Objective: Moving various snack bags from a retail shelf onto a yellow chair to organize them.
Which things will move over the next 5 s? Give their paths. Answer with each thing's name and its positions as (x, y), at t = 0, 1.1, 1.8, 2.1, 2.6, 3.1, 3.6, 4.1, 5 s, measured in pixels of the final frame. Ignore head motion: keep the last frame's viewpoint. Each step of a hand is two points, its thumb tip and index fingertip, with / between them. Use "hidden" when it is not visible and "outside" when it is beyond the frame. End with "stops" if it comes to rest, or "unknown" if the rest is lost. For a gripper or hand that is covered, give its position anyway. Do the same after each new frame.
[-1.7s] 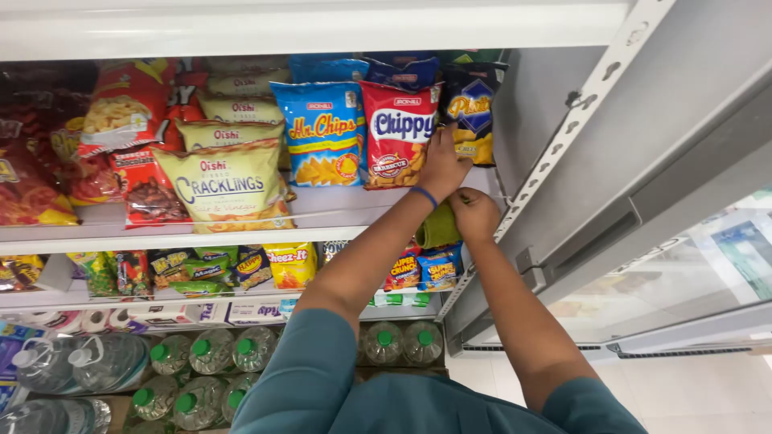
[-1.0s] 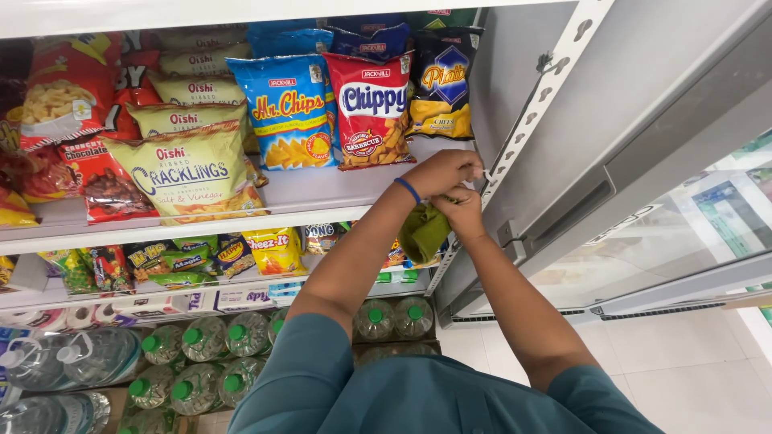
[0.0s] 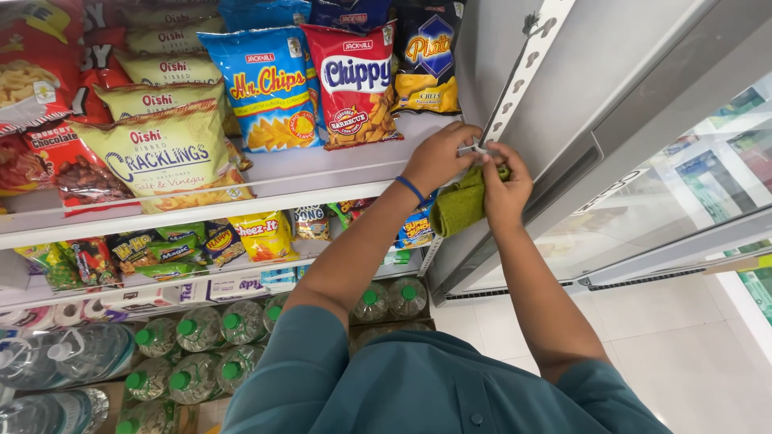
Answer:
thin white string: (271, 180) (275, 194) (282, 193) (283, 193) (283, 182) (284, 180) (284, 182) (291, 176) (282, 179)
left hand: (480, 157)/(481, 137) (468, 170)/(471, 163) (466, 158)/(464, 151) (469, 156)/(464, 150) (469, 153)/(463, 152) (468, 156)/(462, 154) stops
right hand: (485, 159)/(490, 145) (479, 158)/(474, 158) (473, 161)/(471, 157) (473, 160)/(471, 156) (479, 159)/(474, 155) (480, 156)/(476, 156) (477, 155)/(474, 153) (479, 154)/(475, 155) (479, 162)/(473, 162)

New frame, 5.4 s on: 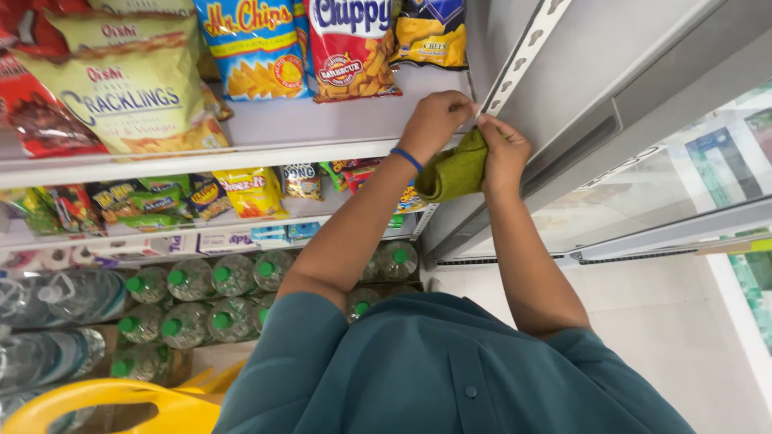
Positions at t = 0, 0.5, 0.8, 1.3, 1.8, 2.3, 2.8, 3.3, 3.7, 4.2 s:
green cloth: (454, 171) (468, 183) (468, 182) (474, 180) (473, 182) (472, 178) (465, 184) (470, 175) (470, 174) (471, 180)
thin white string: (271, 141) (287, 147) (290, 146) (300, 142) (299, 145) (294, 128) (292, 145) (291, 140) (290, 138) (291, 131)
left hand: (475, 108)/(470, 107) (465, 119)/(468, 123) (477, 114)/(474, 112) (489, 132)/(489, 121) (492, 132)/(490, 129) (484, 121)/(490, 104) (475, 102)/(474, 107) (477, 105)/(479, 109) (483, 112)/(481, 110) (482, 117)/(483, 114)
right hand: (483, 120)/(480, 115) (482, 129)/(479, 127) (484, 129)/(482, 127) (495, 121)/(494, 118) (496, 124)/(492, 117) (500, 121)/(497, 118) (489, 125)/(482, 117) (487, 123)/(488, 115) (493, 119)/(492, 114) (494, 118)/(485, 111)

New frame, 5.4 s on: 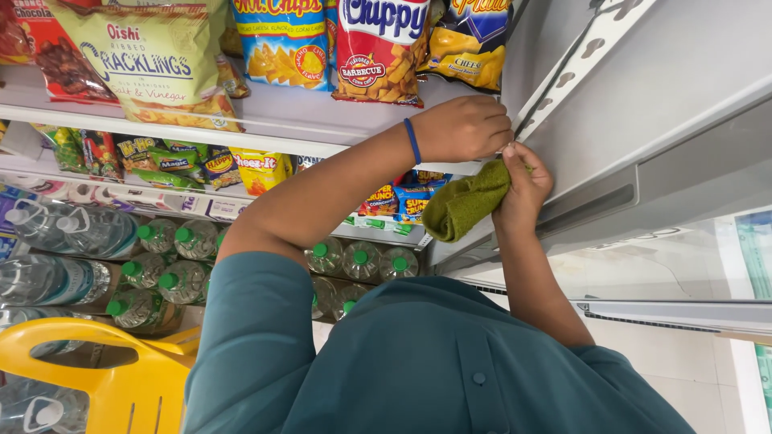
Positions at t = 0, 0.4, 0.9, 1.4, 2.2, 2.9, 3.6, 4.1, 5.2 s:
thin white string: (296, 125) (293, 120) (294, 121) (295, 124) (255, 125) (289, 133) (291, 116) (288, 106) (290, 102)
left hand: (498, 148)/(503, 137) (489, 142)/(500, 132) (496, 141)/(498, 132) (497, 146)/(497, 133) (502, 148)/(495, 140) (493, 145)/(489, 135) (491, 138)/(488, 136) (491, 140)/(487, 130) (490, 138)/(486, 125)
right hand: (510, 151)/(510, 143) (501, 150)/(502, 143) (505, 145)/(506, 140) (502, 147)/(505, 138) (496, 161)/(491, 156) (492, 145)/(489, 140) (496, 155)/(497, 148) stops

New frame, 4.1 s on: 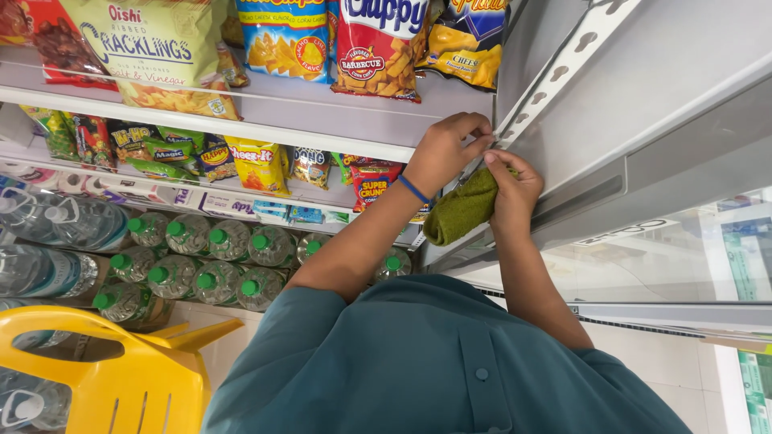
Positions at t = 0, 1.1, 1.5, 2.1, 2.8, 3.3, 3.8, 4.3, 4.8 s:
green cloth: (461, 207) (462, 208) (464, 209) (461, 206) (461, 207) (468, 201) (464, 191) (452, 185) (450, 186)
right hand: (489, 156)/(490, 151) (491, 158)/(491, 153) (491, 159)/(491, 154) (490, 156)/(491, 151) (493, 159)/(495, 153) (500, 153)/(499, 149) (505, 142)/(501, 141) (502, 144)/(499, 142) (499, 146)/(495, 146)

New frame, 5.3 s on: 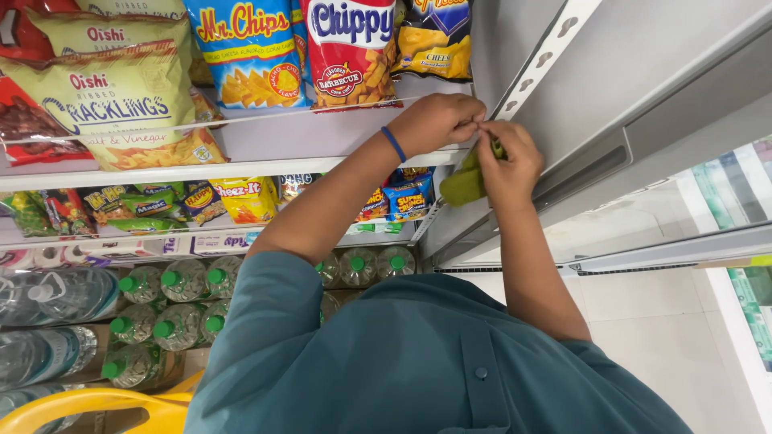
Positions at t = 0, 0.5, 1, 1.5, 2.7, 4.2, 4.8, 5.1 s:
green cloth: (467, 180) (472, 177) (472, 178) (474, 177) (462, 184) (487, 200) (478, 204) (475, 203)
thin white string: (275, 115) (278, 115) (278, 115) (283, 113) (289, 120) (288, 154) (298, 178) (298, 175)
left hand: (474, 129)/(476, 117) (478, 129)/(479, 121) (480, 130)/(479, 126) (479, 131)/(482, 121) (491, 136)/(490, 124) (480, 136)/(481, 132) (487, 132)/(487, 131) (490, 132)/(489, 126)
right hand: (484, 133)/(486, 125) (489, 129)/(493, 120) (489, 130)/(493, 118) (491, 130)/(495, 118) (501, 134)/(497, 131) (503, 134)/(499, 141) stops

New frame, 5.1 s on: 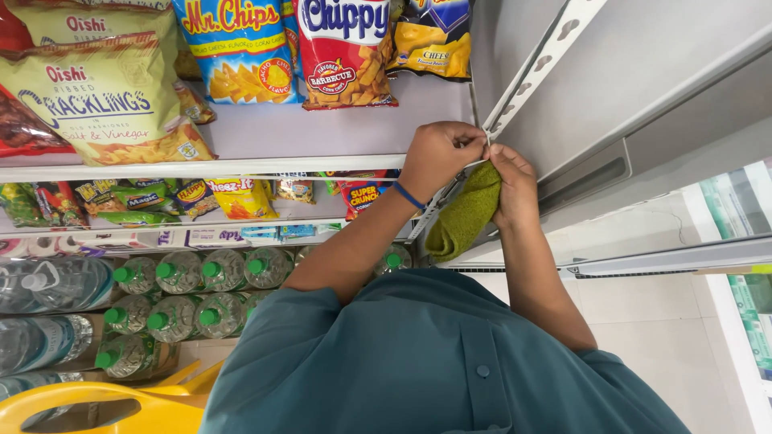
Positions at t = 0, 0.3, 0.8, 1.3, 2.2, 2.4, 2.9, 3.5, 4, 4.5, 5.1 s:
green cloth: (464, 213) (462, 213) (462, 214) (462, 211) (459, 211) (460, 206) (464, 196) (463, 191) (465, 197) (470, 198) (463, 195)
thin white string: (283, 178) (283, 176) (283, 173) (280, 178) (278, 158) (276, 158) (274, 162) (275, 165) (275, 153) (273, 141) (274, 137)
left hand: (481, 142)/(481, 136) (479, 144)/(481, 135) (481, 142)/(480, 137) (468, 132)/(469, 130) (472, 134)/(466, 130) (469, 135)/(475, 125) (469, 140)/(466, 133) (467, 151)/(459, 148) (467, 152)/(462, 145) (468, 149)/(464, 143) (471, 139)/(472, 131)
right hand: (497, 147)/(488, 154) (494, 147)/(486, 158) (491, 145)/(482, 156) (487, 146)/(482, 153) (472, 153)/(469, 144) (483, 145)/(476, 141) (489, 143)/(489, 140) (478, 147)/(487, 142) stops

